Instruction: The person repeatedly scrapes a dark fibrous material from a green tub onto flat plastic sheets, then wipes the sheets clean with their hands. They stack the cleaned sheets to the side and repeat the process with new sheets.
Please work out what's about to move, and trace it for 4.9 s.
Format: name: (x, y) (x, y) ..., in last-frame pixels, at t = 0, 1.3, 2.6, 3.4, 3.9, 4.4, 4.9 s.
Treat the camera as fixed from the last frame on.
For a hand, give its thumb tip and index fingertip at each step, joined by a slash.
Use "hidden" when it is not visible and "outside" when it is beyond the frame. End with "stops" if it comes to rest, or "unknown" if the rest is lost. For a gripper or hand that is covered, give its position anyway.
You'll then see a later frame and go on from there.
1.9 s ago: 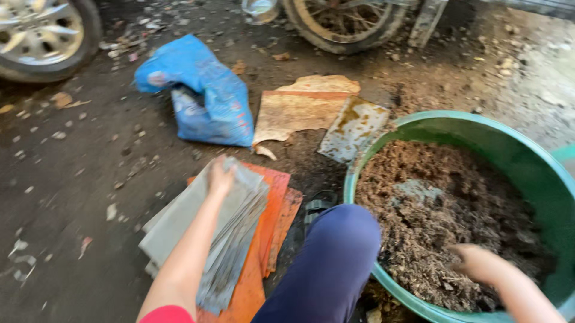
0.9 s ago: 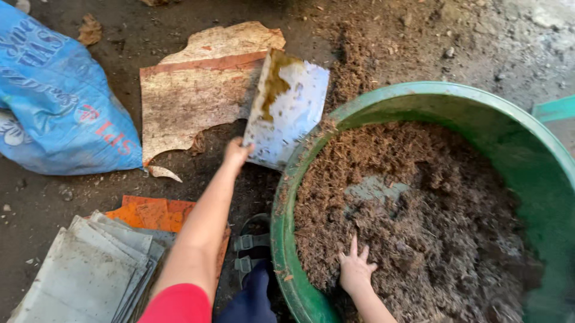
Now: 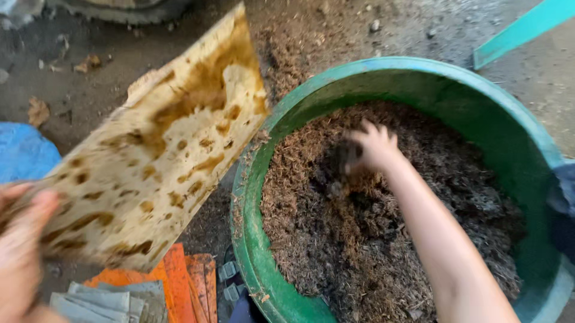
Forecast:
stained translucent plastic sheet: (157, 157) (298, 195) (285, 198) (293, 188) (296, 196) stops
handful of dark fibrous material: (346, 160) (351, 238) (297, 145) (294, 197) (397, 190) (351, 198) (283, 211)
left hand: (53, 198)/(48, 200) (249, 200)/(242, 187) (237, 192)/(231, 183) (237, 190)/(230, 181) (236, 189)/(228, 182) (253, 186)/(250, 176) (248, 190)/(246, 182)
right hand: (348, 176)/(346, 135) (356, 253)/(345, 221) (291, 144)/(284, 141) (287, 201)/(289, 192) (382, 201)/(377, 178) (345, 223)/(351, 188) (279, 249)/(267, 229)

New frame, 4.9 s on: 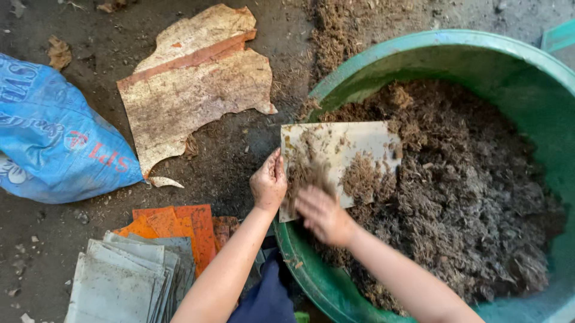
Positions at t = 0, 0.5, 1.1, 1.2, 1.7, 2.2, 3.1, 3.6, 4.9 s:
stained translucent plastic sheet: (340, 166) (346, 165) (337, 167) (338, 166) (344, 162) (343, 165) (334, 162) (320, 172) (330, 155)
handful of dark fibrous material: (312, 182) (319, 114) (446, 146) (425, 160) (317, 156) (306, 139) (304, 190) (344, 169) (449, 187)
left hand: (280, 157)/(278, 149) (282, 159)/(280, 149) (283, 159)/(282, 148) (284, 160)/(283, 149) (283, 159)/(281, 150) (281, 158)/(278, 151) (285, 157)/(280, 159) (276, 160)/(273, 159) (283, 169)/(269, 139)
right hand: (304, 218)/(295, 198) (316, 141)/(304, 121) (422, 164)/(442, 139) (416, 176)/(428, 148) (296, 171)/(293, 155) (294, 151)/(292, 139) (288, 206)/(290, 196) (356, 170)/(353, 160) (417, 203)/(441, 170)

